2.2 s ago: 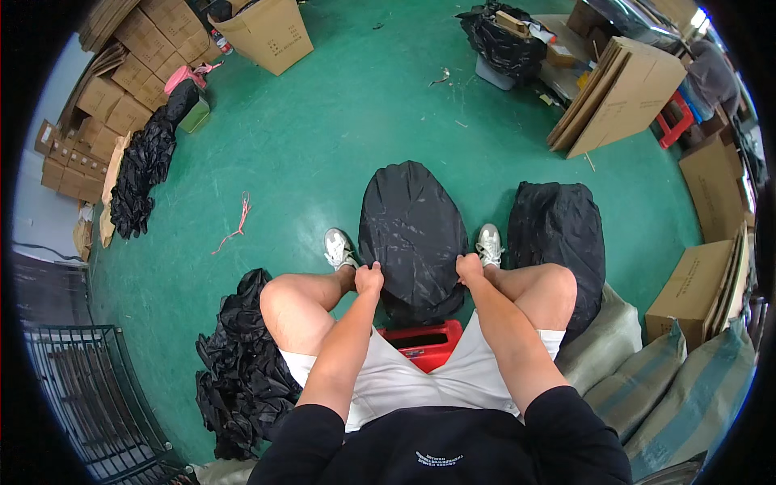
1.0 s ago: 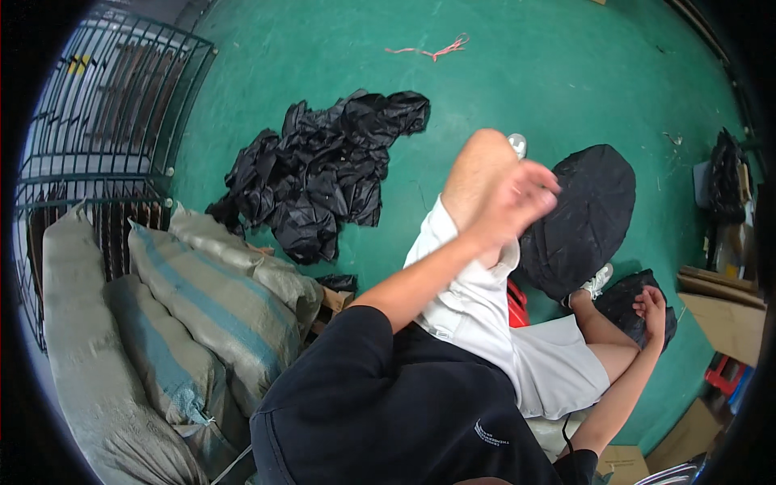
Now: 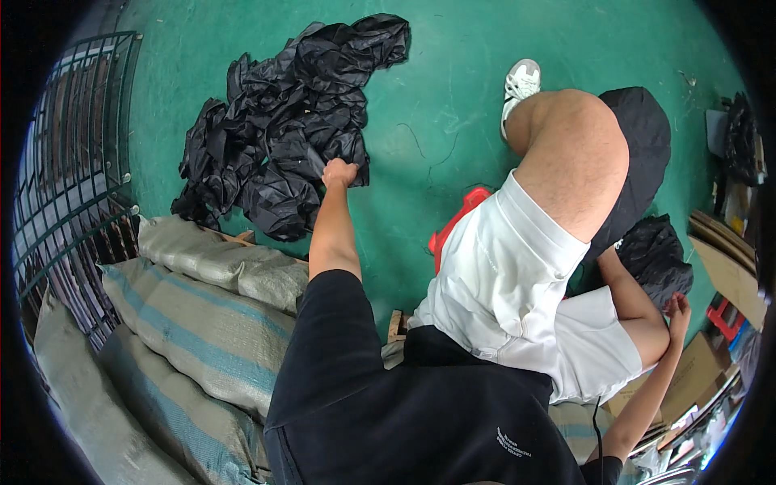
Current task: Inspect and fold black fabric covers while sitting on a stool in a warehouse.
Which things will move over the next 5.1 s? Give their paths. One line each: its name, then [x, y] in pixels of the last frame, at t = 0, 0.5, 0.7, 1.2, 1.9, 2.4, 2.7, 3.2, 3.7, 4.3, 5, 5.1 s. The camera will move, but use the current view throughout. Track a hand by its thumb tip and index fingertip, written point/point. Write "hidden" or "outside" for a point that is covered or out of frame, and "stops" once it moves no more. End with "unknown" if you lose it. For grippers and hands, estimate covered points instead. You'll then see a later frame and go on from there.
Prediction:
black fabric cover: [344, 158] [361, 156] [400, 166] [438, 136] [734, 192] [709, 154] [709, 163] [716, 161] [715, 155] [712, 154] [714, 162] [714, 166]
left hand: [356, 168]/[342, 166] [367, 163]/[352, 159] [396, 170]/[387, 170] [398, 106]/[406, 123] [746, 146]/[750, 175] [716, 109]/[718, 125] [727, 127]/[710, 120] [737, 137]/[728, 141] [718, 100]/[712, 102] [711, 111]/[702, 101] [713, 102]/[707, 104] [720, 95]/[718, 107]
right hand: [674, 293]/[672, 295] [672, 290]/[671, 291] [671, 293]/[670, 293] [663, 277]/[663, 273] [734, 250]/[742, 191] [713, 183]/[715, 177] [722, 187]/[715, 182] [713, 195]/[719, 196] [722, 204]/[719, 192] [722, 205]/[726, 191] [724, 211]/[730, 198] [723, 212]/[729, 200]

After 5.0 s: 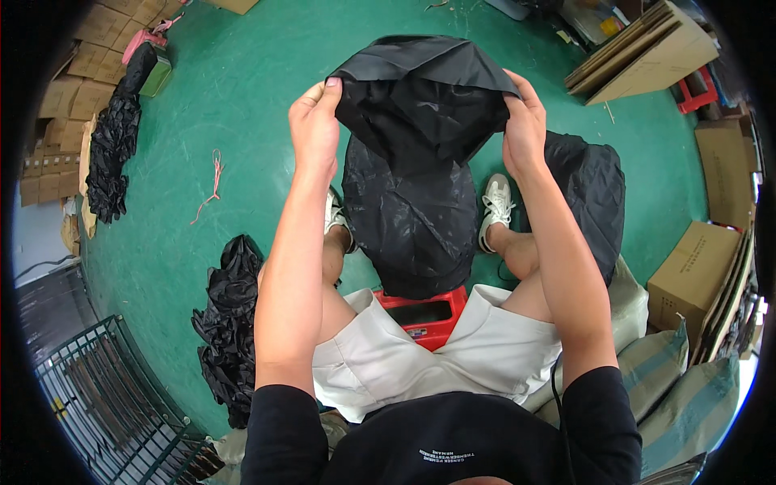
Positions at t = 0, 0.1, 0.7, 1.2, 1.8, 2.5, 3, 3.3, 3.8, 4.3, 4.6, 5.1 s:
black fabric cover: [421, 99] [422, 103] [416, 129] [414, 131] [414, 127] [437, 122] [450, 113] [441, 113] [444, 96] [428, 100] [430, 100] [433, 105]
left hand: [337, 82]/[348, 84] [323, 73]/[346, 72] [339, 80]/[352, 78] [309, 78]/[347, 78] [309, 83]/[358, 74] [317, 84]/[372, 72] [339, 86]/[385, 73] [328, 92]/[360, 71] [369, 96]/[361, 61] [339, 85]/[359, 75] [356, 81]/[370, 67] [350, 85]/[365, 78]
right hand: [507, 93]/[496, 72] [511, 93]/[502, 73] [489, 96]/[490, 88] [489, 100]/[473, 88] [505, 89]/[483, 78] [546, 89]/[514, 75] [587, 100]/[530, 75] [562, 96]/[529, 71] [572, 77]/[521, 59] [541, 73]/[491, 67] [543, 84]/[493, 65] [544, 75]/[490, 65]

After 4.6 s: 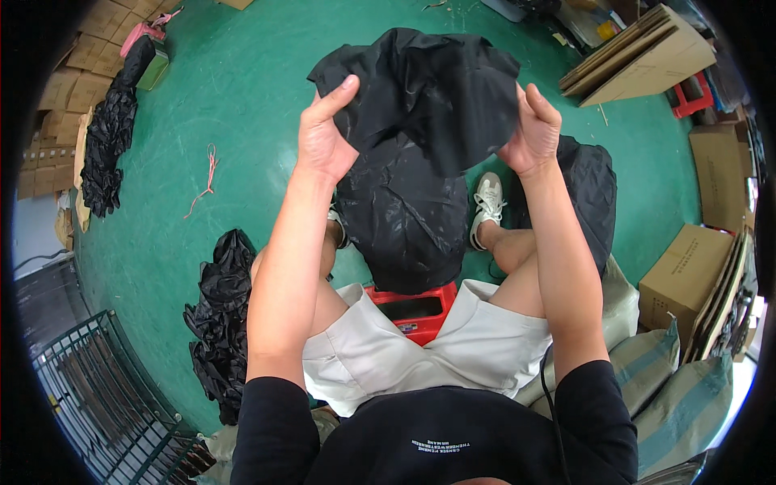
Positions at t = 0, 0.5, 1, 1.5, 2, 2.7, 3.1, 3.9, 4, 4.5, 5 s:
black fabric cover: [422, 97] [425, 102] [420, 109] [400, 52] [389, 121] [401, 178] [400, 180] [395, 183] [398, 182] [396, 184] [402, 204]
left hand: [351, 78]/[365, 65] [345, 82]/[360, 75] [364, 90]/[366, 88] [353, 47]/[341, 31] [369, 117]/[366, 114] [372, 227]/[366, 234] [387, 241]/[383, 252] [384, 248]/[371, 260] [388, 251]/[373, 261] [388, 257]/[376, 267] [373, 314]/[368, 302]
right hand: [533, 84]/[484, 65] [534, 75]/[481, 65] [478, 86]/[465, 82] [453, 36]/[437, 26] [420, 117]/[422, 118] [450, 219]/[458, 229] [455, 222]/[460, 226] [430, 204]/[432, 186] [442, 194]/[442, 175] [428, 183]/[427, 159] [442, 167]/[437, 145]

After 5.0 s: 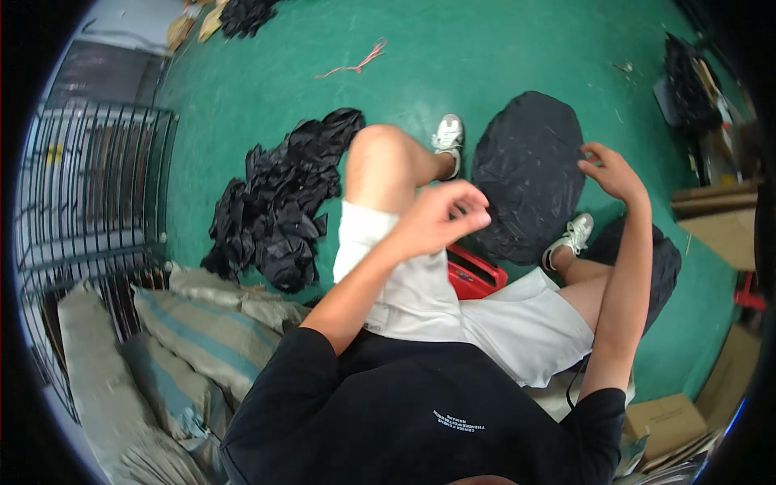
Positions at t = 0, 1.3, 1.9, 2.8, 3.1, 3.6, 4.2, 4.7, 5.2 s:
black fabric cover: hidden [382, 168] [599, 97] [613, 125] [607, 113] [602, 126] [593, 95] [587, 132] [594, 133]
left hand: [485, 218]/[482, 210] [378, 153]/[379, 165] [579, 161]/[555, 134] [566, 63]/[568, 64] [587, 98]/[582, 69] [574, 106]/[584, 88] [587, 84]/[590, 84] [582, 104]/[582, 77] [582, 85]/[589, 99]
right hand: [582, 164]/[584, 149] [601, 238]/[601, 229] [620, 134]/[592, 115] [663, 161]/[644, 133] [651, 150]/[633, 125] [624, 147]/[617, 143] [626, 133]/[621, 118] [621, 134]/[610, 125] [639, 137]/[634, 124]

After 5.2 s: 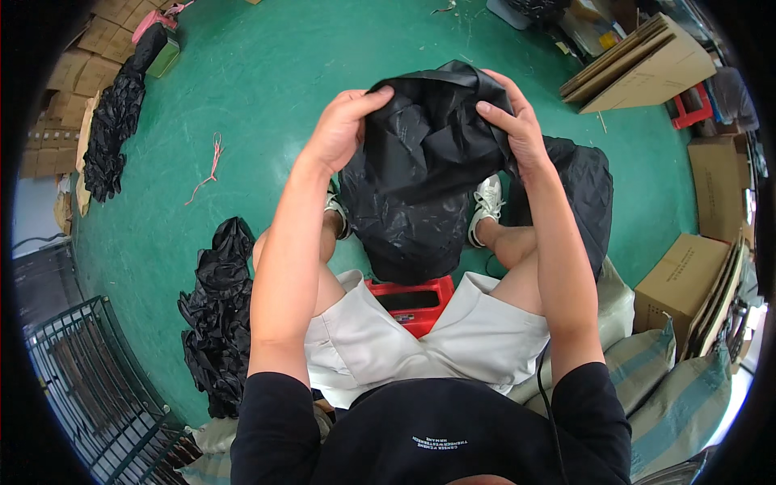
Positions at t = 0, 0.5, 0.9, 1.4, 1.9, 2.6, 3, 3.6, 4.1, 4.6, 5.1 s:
black fabric cover: [434, 131] [423, 143] [423, 163] [439, 157] [441, 125] [437, 117] [478, 142] [484, 109] [457, 116] [434, 100] [436, 116]
left hand: [390, 90]/[408, 98] [404, 109]/[409, 106] [376, 109]/[390, 116] [370, 76]/[395, 98] [337, 103]/[377, 67] [344, 127]/[390, 61] [375, 150]/[433, 117] [392, 110]/[416, 88] [363, 98]/[386, 82] [334, 83]/[341, 63] [383, 90]/[365, 62]
right hand: [488, 97]/[477, 82] [467, 115]/[461, 107] [506, 129]/[476, 116] [537, 119]/[498, 106] [560, 107]/[530, 96] [541, 118]/[513, 86] [552, 121]/[535, 102] [577, 93]/[558, 72] [604, 98]/[546, 70] [572, 85]/[515, 75] [508, 88]/[497, 85]

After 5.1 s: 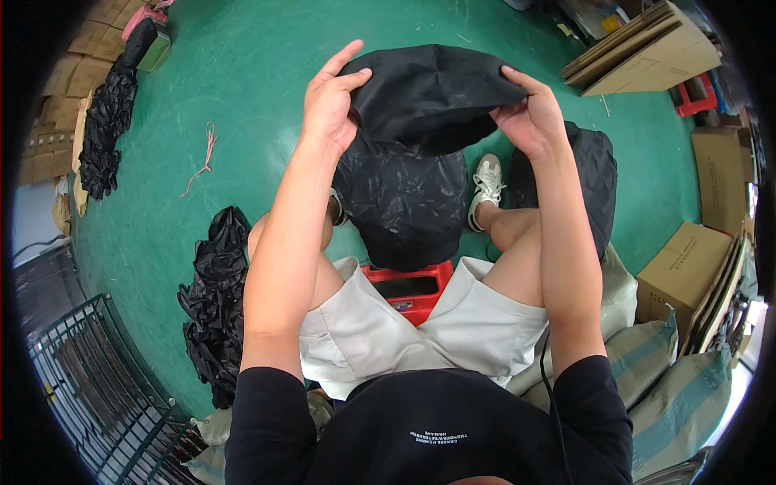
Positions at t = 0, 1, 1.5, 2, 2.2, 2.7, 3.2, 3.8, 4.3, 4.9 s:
black fabric cover: [430, 97] [394, 144] [397, 156] [404, 155] [392, 154] [405, 147] [394, 143] [403, 114] [451, 46] [516, 112]
stack of black fabric covers: [404, 209] [404, 209] [404, 209] [404, 209] [394, 194] [409, 182] [421, 178] [431, 150] [479, 85] [563, 148]
left hand: [372, 71]/[353, 43] [350, 178]/[333, 165] [381, 219]/[347, 207] [387, 223]/[348, 211] [381, 224]/[346, 222] [384, 221]/[369, 220] [372, 209]/[372, 203] [348, 145]/[358, 130] [293, 73]/[368, 33] [431, 31]/[446, 52]
right hand: [506, 67]/[495, 64] [453, 168]/[464, 162] [451, 202]/[463, 192] [451, 205]/[466, 195] [442, 203]/[466, 196] [436, 193]/[449, 196] [430, 185]/[436, 182] [426, 126]/[428, 113] [490, 46]/[499, 37] [493, 78]/[490, 70]

